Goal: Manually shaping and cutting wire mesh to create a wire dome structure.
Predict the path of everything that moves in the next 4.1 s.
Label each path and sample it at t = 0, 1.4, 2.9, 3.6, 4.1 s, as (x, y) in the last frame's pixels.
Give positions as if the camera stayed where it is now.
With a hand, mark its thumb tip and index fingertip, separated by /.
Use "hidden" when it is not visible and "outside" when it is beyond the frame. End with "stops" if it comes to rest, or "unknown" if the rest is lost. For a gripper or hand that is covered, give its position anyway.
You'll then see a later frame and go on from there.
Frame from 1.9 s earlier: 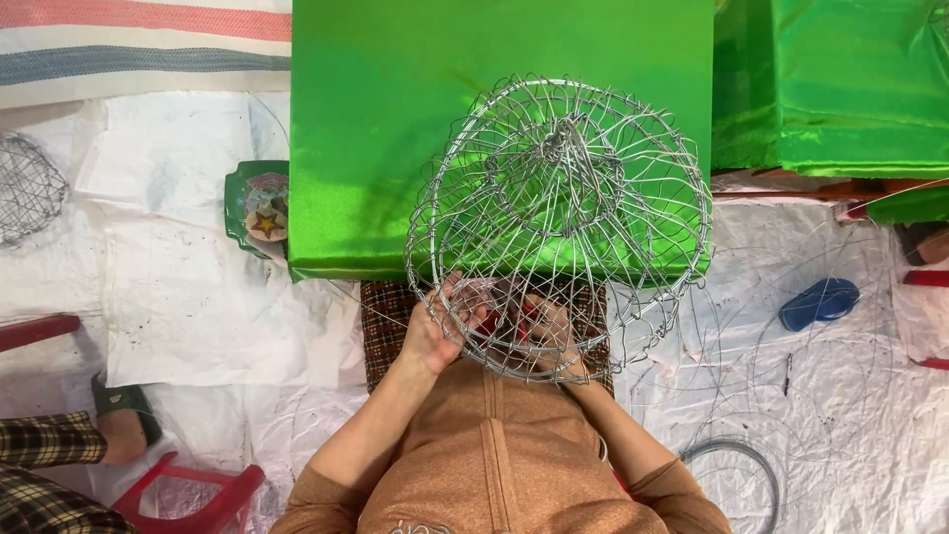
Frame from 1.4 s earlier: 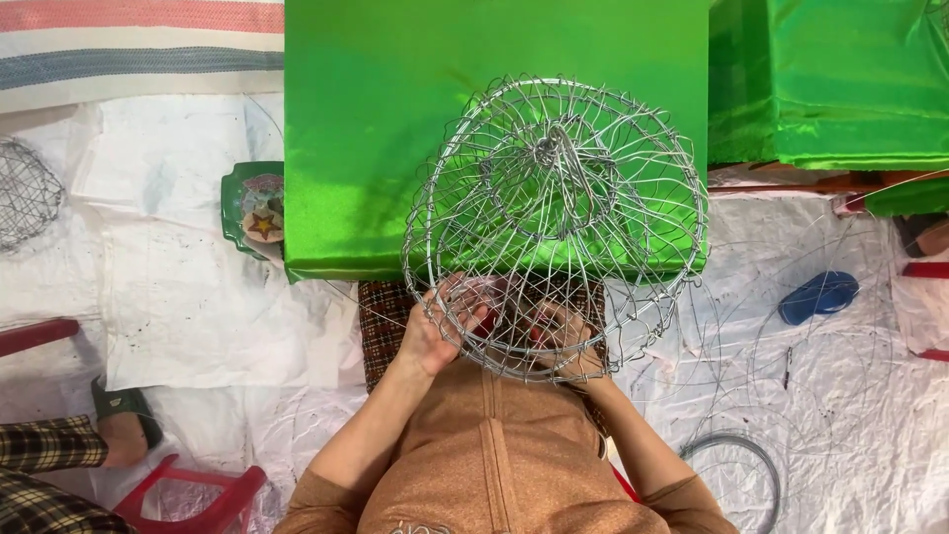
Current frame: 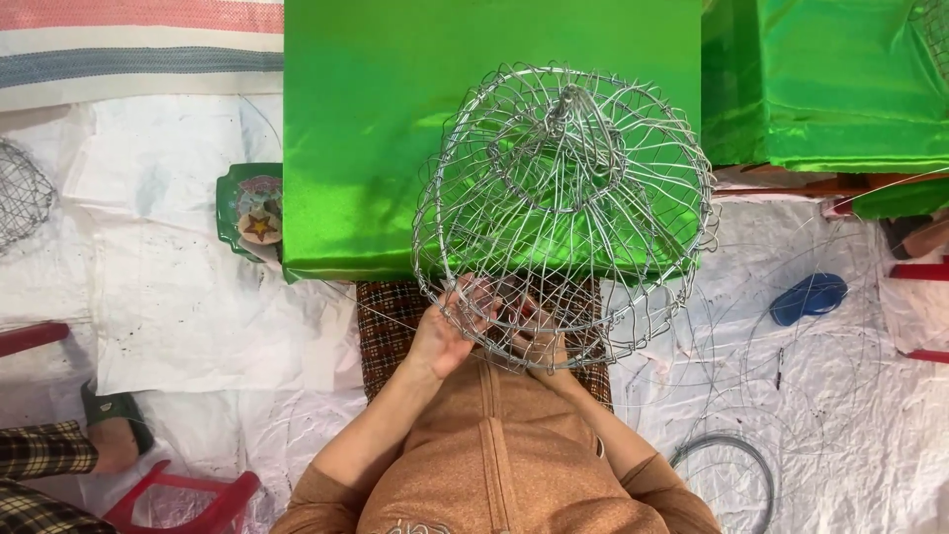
left hand: (454, 290)/(468, 281) (480, 301)/(469, 273) (478, 299)/(472, 273) (473, 307)/(466, 281) (476, 308)/(468, 283)
right hand: (504, 333)/(508, 316) (524, 325)/(523, 306) (526, 342)/(527, 312) (529, 347)/(522, 336) (540, 339)/(530, 327)

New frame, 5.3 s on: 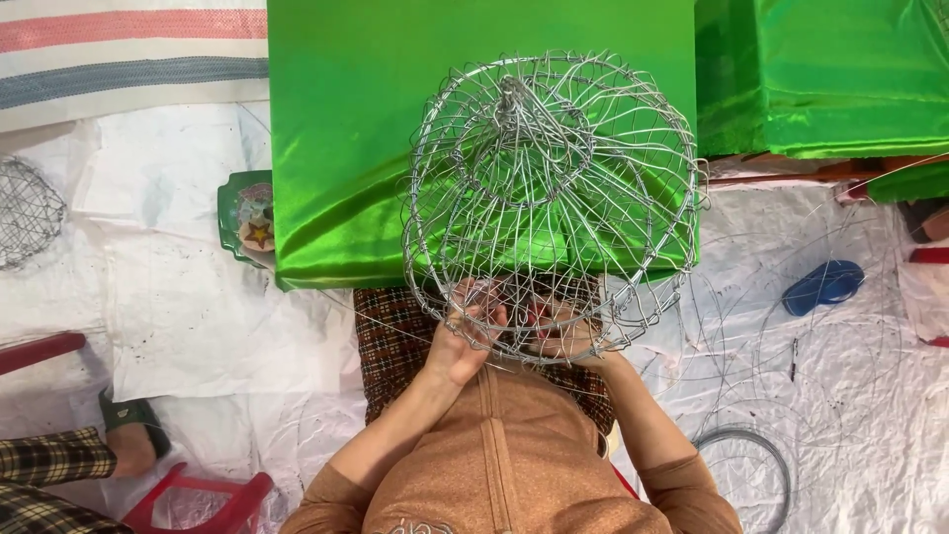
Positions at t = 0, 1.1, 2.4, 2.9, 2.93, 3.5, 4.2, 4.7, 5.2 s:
silver wire mesh dome: (552, 208) (556, 205) (558, 212) (545, 212) (538, 211) (486, 148) (504, 182) (502, 189) (531, 195)
red-handled pliers: (535, 311) (529, 327) (529, 341) (579, 350) (588, 344) (607, 281) (651, 179) (680, 184) (680, 184)
left hand: (476, 312)/(467, 285) (476, 309)/(472, 304) (486, 316)/(484, 301) (460, 296)/(461, 276) (453, 293)/(454, 272) (366, 203)/(375, 175) (470, 226)/(384, 138) (442, 163)/(439, 112) (206, 131)/(268, 46)
right hand: (534, 350)/(533, 324) (513, 356)/(510, 338) (529, 352)/(528, 330) (563, 357)/(557, 347) (574, 350)/(568, 341) (603, 299)/(601, 303) (633, 196)/(642, 192) (605, 160)/(608, 146) (693, 209)/(713, 179)

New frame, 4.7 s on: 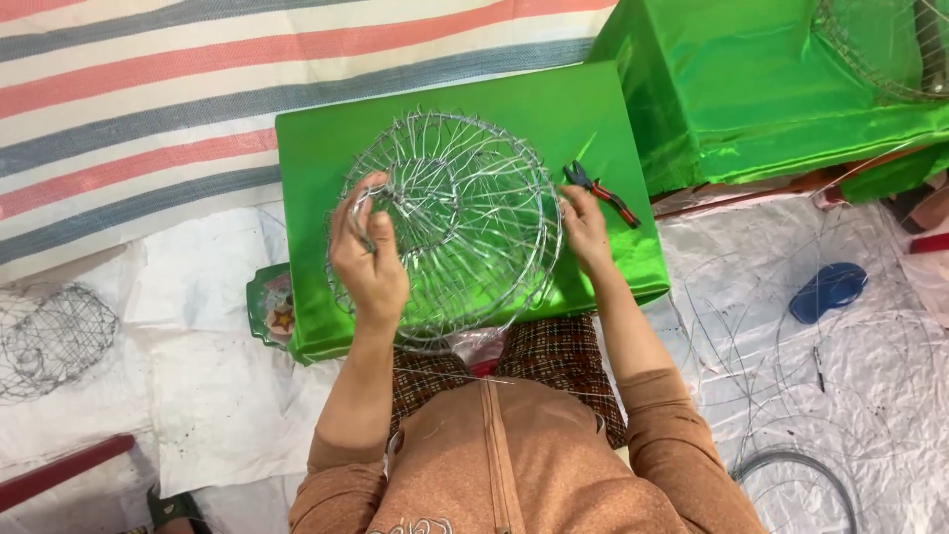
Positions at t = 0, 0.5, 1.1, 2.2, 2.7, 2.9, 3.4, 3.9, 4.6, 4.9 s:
silver wire mesh dome: (448, 228) (440, 218) (447, 242) (437, 160) (436, 139) (450, 120) (453, 118) (455, 115) (456, 129) (453, 132)
left hand: (384, 212)/(380, 176) (201, 204)/(241, 149) (264, 96)/(297, 85) (401, 141)/(425, 111) (283, 215)/(243, 188) (395, 196)/(364, 159) (378, 186)/(368, 160) (400, 193)/(366, 149) (398, 219)/(371, 180) (380, 182)/(340, 147)
right hand: (559, 200)/(560, 189) (625, 223)/(636, 195) (565, 268)/(558, 257) (533, 179)/(539, 161) (534, 172)/(562, 124) (526, 154)/(540, 122) (541, 167)/(557, 133) (536, 148)/(570, 126) (541, 177)/(569, 164) (541, 178)/(570, 162)

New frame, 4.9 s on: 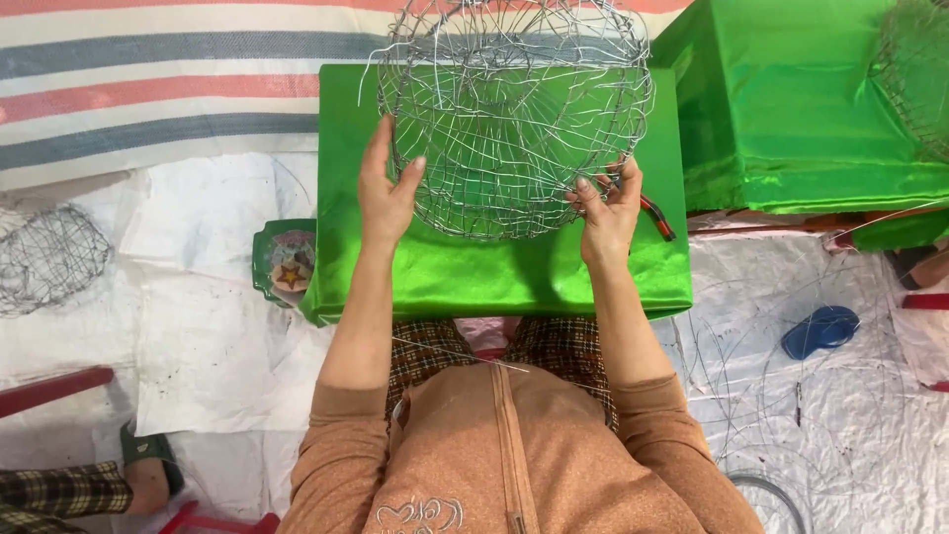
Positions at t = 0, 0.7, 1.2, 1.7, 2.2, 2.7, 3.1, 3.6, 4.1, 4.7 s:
silver wire mesh dome: (513, 113) (503, 116) (506, 119) (508, 114) (499, 110) (492, 108) (489, 109) (490, 107) (501, 114) (498, 112)
left hand: (420, 154)/(386, 112) (408, 133)/(407, 121) (429, 134)/(420, 124) (425, 144)/(364, 120) (544, 199)/(529, 170) (538, 184)/(521, 154) (522, 168)/(519, 158) (519, 167)/(516, 160) (502, 167)/(525, 155) (530, 181)/(517, 158)
right hand: (582, 175)/(613, 165) (587, 194)/(596, 173) (548, 191)/(621, 167) (559, 182)/(616, 157) (566, 177)/(598, 151) (552, 178)/(584, 148) (551, 180)/(581, 153) (589, 183)/(604, 164) (569, 163)/(564, 158) (577, 172)/(583, 170)

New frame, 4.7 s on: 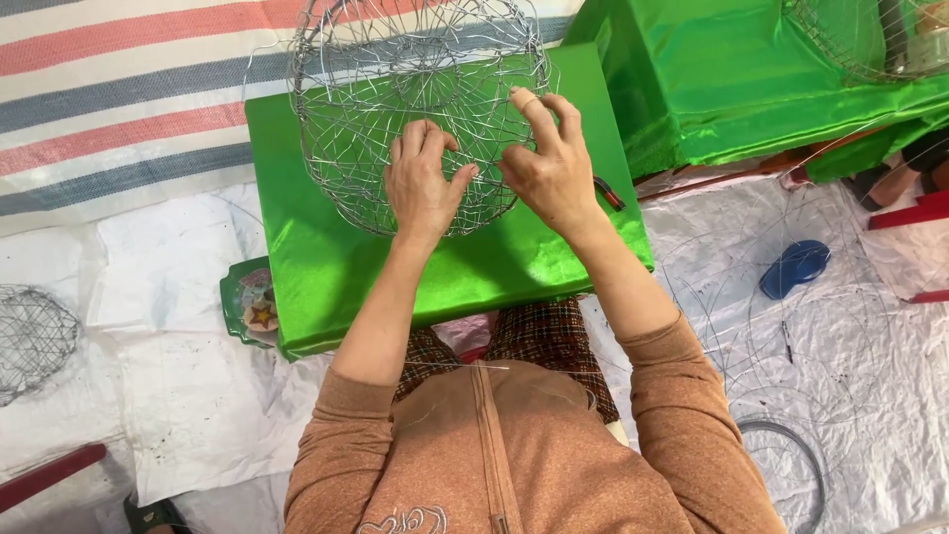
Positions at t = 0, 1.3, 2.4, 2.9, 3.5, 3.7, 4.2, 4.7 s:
silver wire mesh dome: (420, 107) (414, 106) (421, 106) (422, 103) (425, 106) (420, 107) (440, 108) (446, 110)
left hand: (470, 170)/(451, 150) (478, 165)/(461, 152) (474, 178)/(461, 163) (474, 172)/(446, 137) (479, 178)/(456, 141) (468, 195)/(451, 165) (481, 218)/(462, 175) (351, 144)/(329, 109)
right hand: (511, 153)/(515, 151) (500, 145)/(503, 147) (529, 164)/(524, 148) (528, 159)/(530, 153) (530, 152)/(540, 156) (525, 156)/(536, 155) (510, 187)/(519, 171) (519, 188)/(528, 179)

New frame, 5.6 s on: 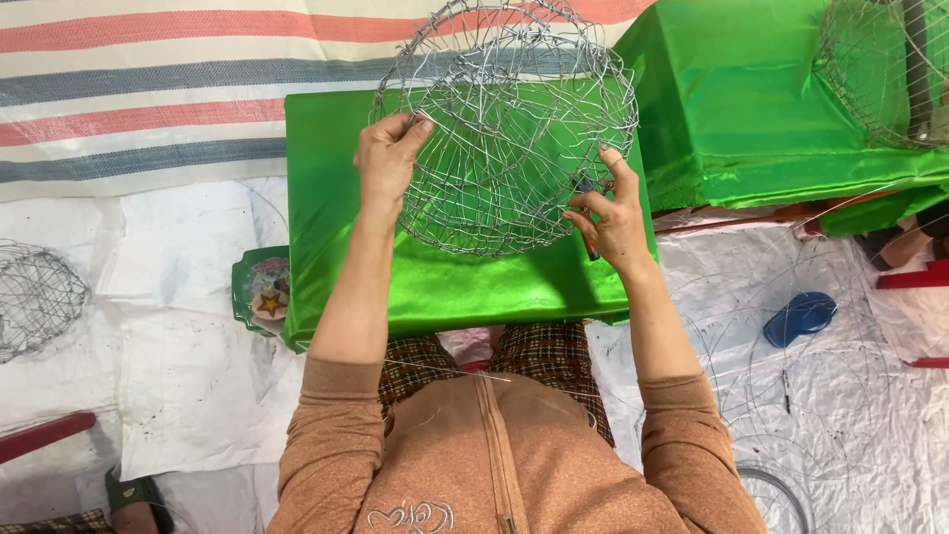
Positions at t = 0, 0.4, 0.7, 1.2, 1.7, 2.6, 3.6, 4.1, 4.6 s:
silver wire mesh dome: (504, 128) (507, 127) (513, 130) (523, 143) (522, 142) (497, 136) (476, 136) stops
left hand: (430, 123)/(427, 119) (444, 137)/(438, 123) (463, 151)/(459, 137) (514, 199)/(519, 185) (507, 196)/(520, 178) (449, 169)/(456, 140) (404, 172)/(415, 150) (407, 170)/(419, 148) (407, 164)/(419, 144)
right hand: (561, 211)/(572, 201) (569, 209)/(579, 202) (577, 208)/(584, 197) (585, 211)/(592, 200) (584, 209)/(592, 199) (598, 211)/(604, 198) (574, 217)/(575, 208) (608, 227)/(610, 217) (593, 241)/(606, 238)

